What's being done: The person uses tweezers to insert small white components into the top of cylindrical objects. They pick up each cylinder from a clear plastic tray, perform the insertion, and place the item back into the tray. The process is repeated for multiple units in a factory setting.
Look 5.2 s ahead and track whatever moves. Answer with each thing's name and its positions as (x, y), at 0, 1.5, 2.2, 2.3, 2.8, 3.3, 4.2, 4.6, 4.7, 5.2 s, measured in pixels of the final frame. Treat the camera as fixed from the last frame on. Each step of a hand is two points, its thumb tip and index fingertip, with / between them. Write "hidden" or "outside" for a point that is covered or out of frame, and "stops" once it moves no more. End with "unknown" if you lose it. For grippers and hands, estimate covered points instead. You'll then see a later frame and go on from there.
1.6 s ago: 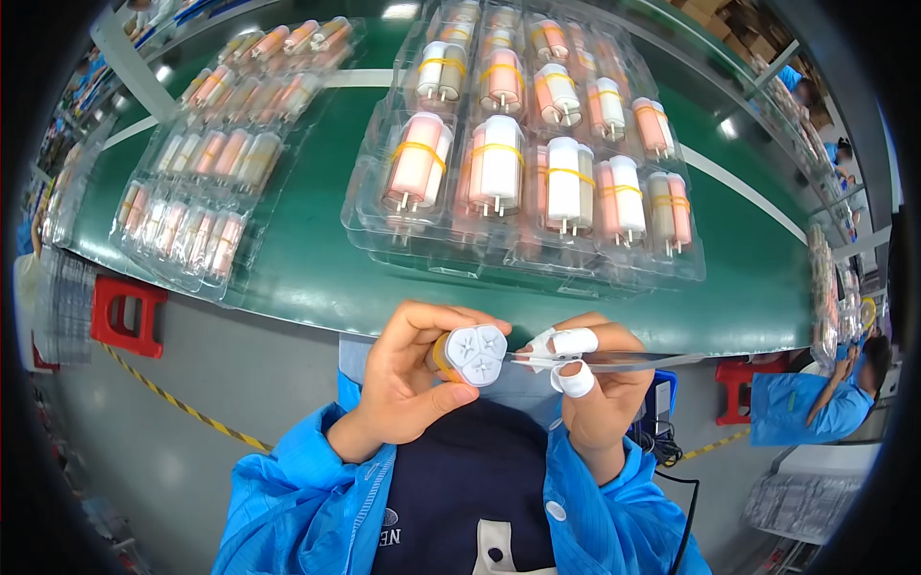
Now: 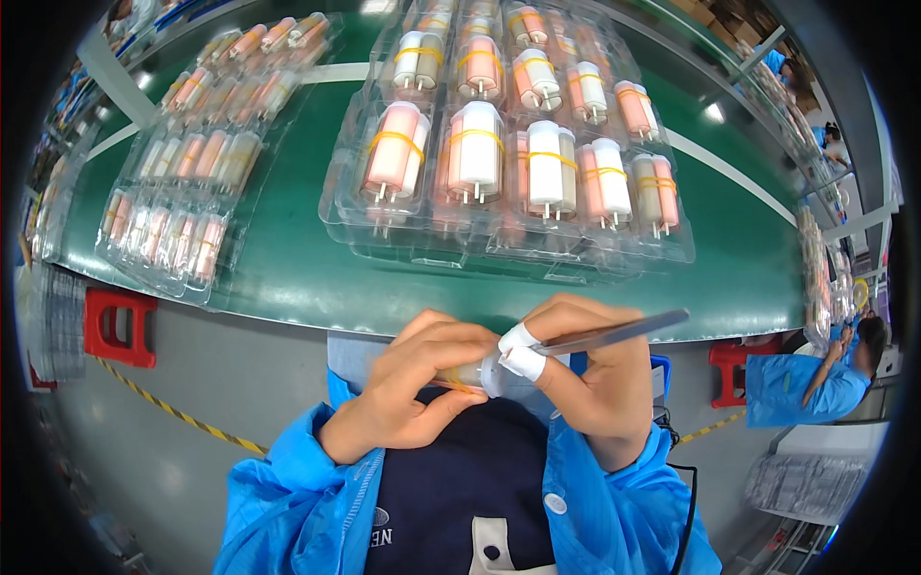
metal tweezers: (593, 338) (717, 315) (695, 306) (695, 304) (704, 301) (702, 296) (691, 289) (736, 328) (720, 363) (601, 365)
rubber-banded cylinder bundle: (472, 374) (463, 28) (571, 30) (578, 38) stops
rubber-banded cylinder bundle: (193, 89) (193, 89) (193, 89) (193, 89) (193, 89) (189, 93) (232, 180) (456, 343) (477, 363) (463, 365)
left hand: (484, 393)/(489, 347) (502, 48)/(471, 46) (580, 61)/(576, 34) (566, 59)/(572, 35) (191, 128)/(194, 115) (202, 82)/(194, 85) (220, 200)/(266, 136) (453, 375)/(474, 300) (477, 392)/(496, 317) (473, 393)/(491, 323)
right hand: (522, 358)/(521, 344) (700, 291)/(703, 282) (669, 288)/(677, 281) (666, 285)/(674, 279) (673, 283)/(677, 274) (678, 278)/(678, 270) (658, 280)/(661, 281) (705, 303)/(709, 292) (684, 353)/(690, 326) (530, 380)/(533, 347)

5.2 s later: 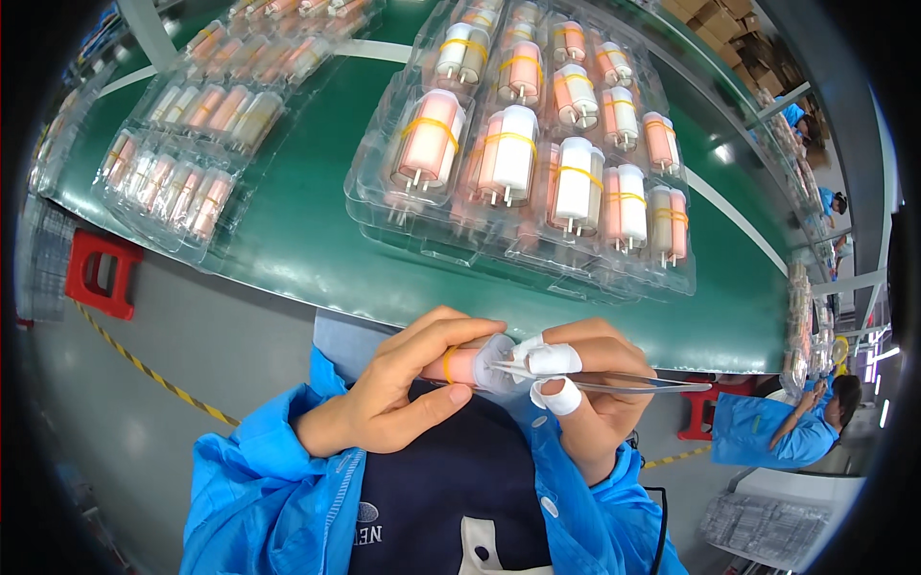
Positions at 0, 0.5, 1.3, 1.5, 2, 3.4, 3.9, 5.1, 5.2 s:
metal tweezers: (602, 379) (594, 371) (595, 369) (595, 362) (586, 351) (590, 363) (625, 339) (584, 378) (584, 375)
left hand: (469, 392)/(495, 325) (470, 386)/(495, 323) (467, 393)/(496, 335) (470, 394)/(490, 336) (452, 379)/(488, 326) (462, 392)/(484, 334) (454, 390)/(482, 333) (472, 388)/(461, 334) (472, 387)/(462, 333)
right hand: (530, 387)/(539, 354) (526, 372)/(530, 345) (513, 377)/(508, 367) (515, 371)/(509, 360) (533, 366)/(539, 334) (518, 362)/(513, 349) (572, 356)/(579, 319) (514, 376)/(523, 346) (513, 373)/(524, 345)

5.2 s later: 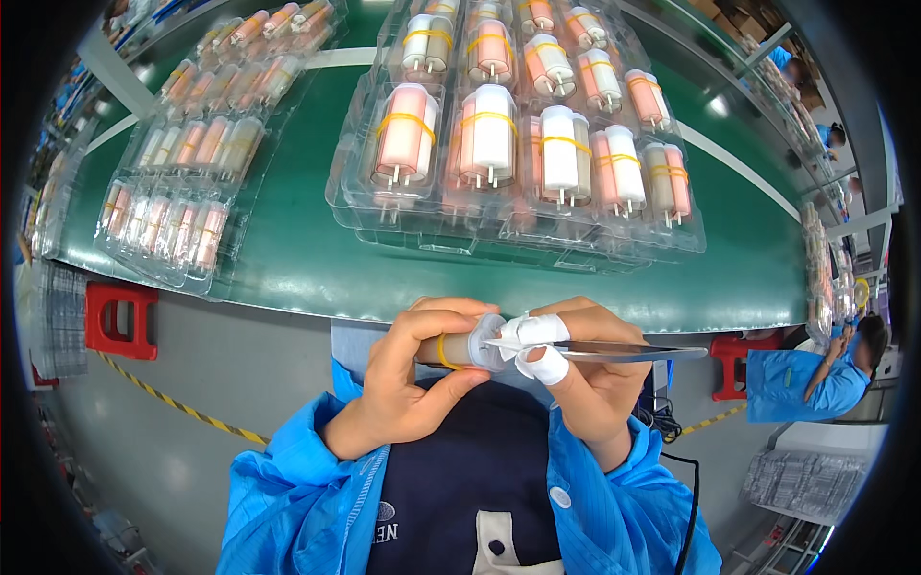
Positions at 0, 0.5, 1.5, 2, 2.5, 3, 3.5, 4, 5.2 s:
metal tweezers: (597, 351) (596, 350) (608, 339) (606, 344) (601, 344) (595, 345) (591, 333) (614, 311) (595, 338)
left hand: (488, 376)/(468, 323) (487, 375)/(469, 325) (483, 379)/(459, 316) (484, 383)/(481, 317) (480, 373)/(482, 315) (479, 372)/(473, 311) (465, 361)/(475, 317) (475, 361)/(467, 304) (476, 363)/(474, 306)
right hand: (523, 357)/(530, 328) (526, 355)/(532, 331) (537, 354)/(542, 324) (530, 351)/(536, 322) (525, 348)/(528, 321) (519, 348)/(520, 325) (515, 340)/(510, 325) (553, 329)/(554, 293) (521, 344)/(527, 317)

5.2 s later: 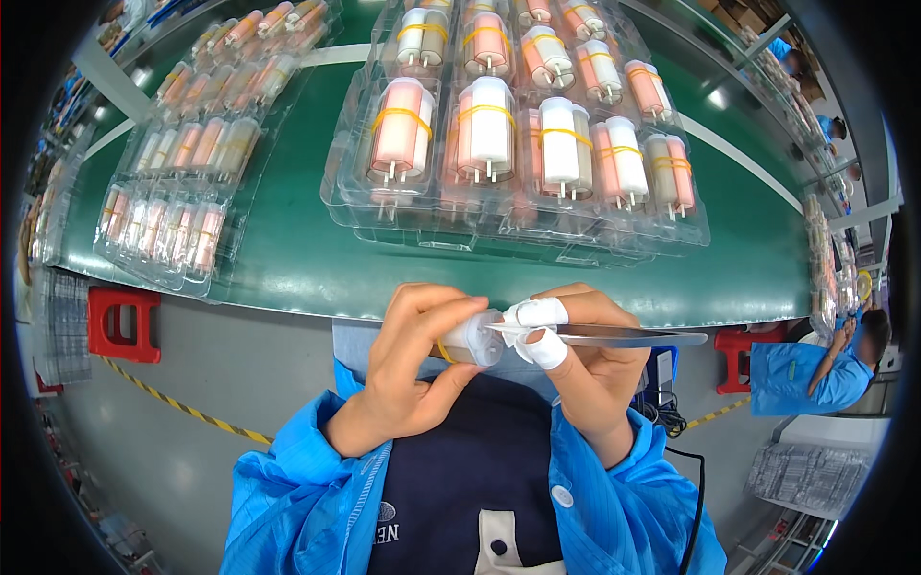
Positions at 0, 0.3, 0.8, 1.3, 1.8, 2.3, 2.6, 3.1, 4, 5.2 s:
metal tweezers: (599, 335) (596, 334) (595, 342) (604, 323) (612, 301) (604, 339) (605, 341) (601, 343) (623, 310) (597, 315)
rubber-banded cylinder bundle: (463, 341) (464, 339) (465, 339) (468, 344) (463, 339) (460, 343) (465, 346) (464, 347) (456, 336) (445, 333)
left hand: (479, 361)/(476, 304) (476, 362)/(481, 304) (473, 359)/(483, 301) (473, 362)/(492, 307) (484, 368)/(478, 305) (486, 370)/(473, 306) (480, 368)/(480, 308) (474, 368)/(479, 311) (480, 378)/(465, 296) (410, 349)/(480, 289)
right hand: (524, 342)/(529, 315) (523, 338)/(526, 317) (522, 341)/(525, 319) (528, 332)/(524, 319) (545, 316)/(540, 298) (531, 344)/(537, 314) (531, 343)/(535, 318) (529, 342)/(532, 321) (562, 328)/(565, 300) (539, 336)/(543, 309)

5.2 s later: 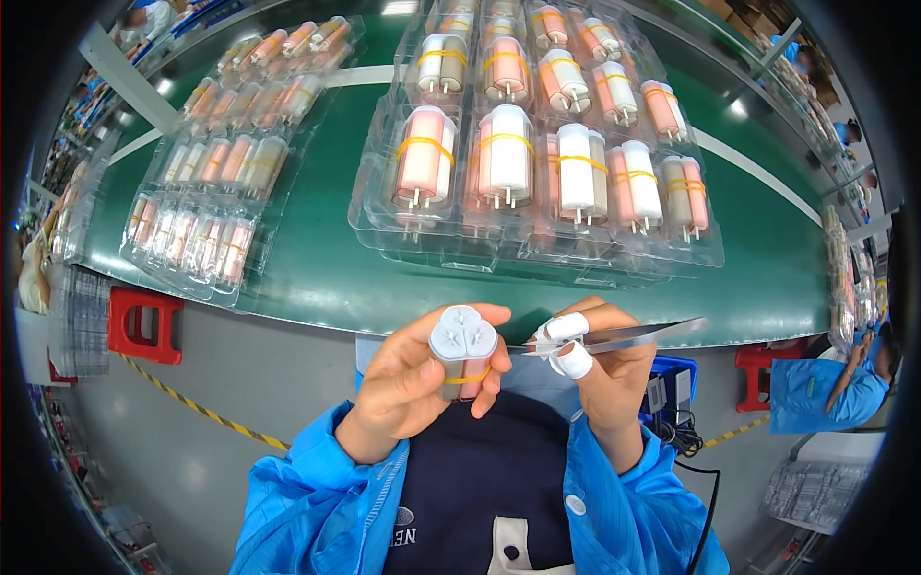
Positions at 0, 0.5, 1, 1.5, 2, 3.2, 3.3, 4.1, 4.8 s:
metal tweezers: (610, 336) (602, 328) (601, 330) (599, 331) (598, 333) (595, 333) (595, 335) (727, 295) (729, 295)
rubber-banded cylinder bundle: (463, 351) (478, 368) (479, 361) (479, 359) (480, 370) (480, 358) (480, 359) (490, 0) (495, 17)
left hand: (429, 365)/(498, 309) (495, 404)/(502, 337) (499, 388)/(503, 328) (499, 387)/(500, 331) (495, 390)/(494, 340) (492, 395)/(477, 313) (490, 393)/(476, 311) (500, 19)/outside (223, 82)/(207, 77)
right hand: (554, 355)/(558, 330) (542, 339)/(549, 315) (539, 341)/(545, 318) (537, 343)/(541, 317) (536, 343)/(538, 319) (531, 342)/(534, 321) (536, 344)/(539, 325) (707, 277)/(705, 270) (703, 278)/(703, 270)

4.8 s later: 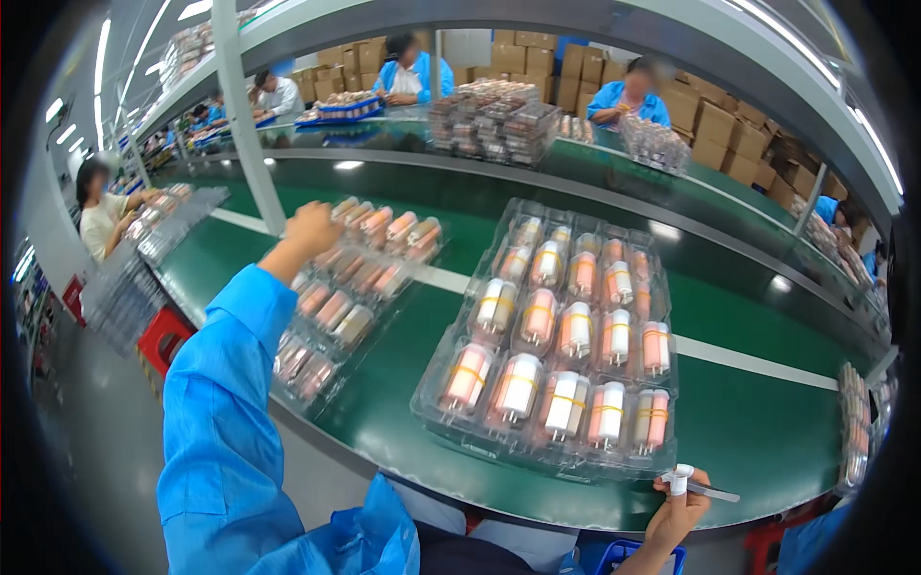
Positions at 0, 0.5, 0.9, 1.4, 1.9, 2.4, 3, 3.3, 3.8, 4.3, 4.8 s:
metal tweezers: (701, 489) (698, 486) (698, 486) (679, 505) (561, 526) (556, 516) (557, 517) (557, 517) (558, 515) (560, 512) (574, 511)
rubber-banded cylinder bundle: (322, 232) (321, 226) (320, 214) (458, 478) (472, 503) (473, 509) (472, 509) (471, 509) (469, 508) (465, 511) (467, 500)
left hand: (341, 230)/(328, 216) (326, 226)/(313, 214) (315, 202)/(332, 199) (465, 507)/(470, 446) (478, 529)/(496, 477) (475, 532)/(499, 484) (474, 532)/(499, 485) unknown
right hand: (678, 476)/(682, 469) (676, 474)/(683, 469) (679, 476)/(689, 470) (656, 497)/(664, 492) (514, 527)/(529, 508) (509, 518)/(519, 498) (511, 517)/(519, 498) (508, 516)/(518, 498) (510, 512)/(517, 497) (507, 511)/(505, 501) (538, 510)/(547, 492)

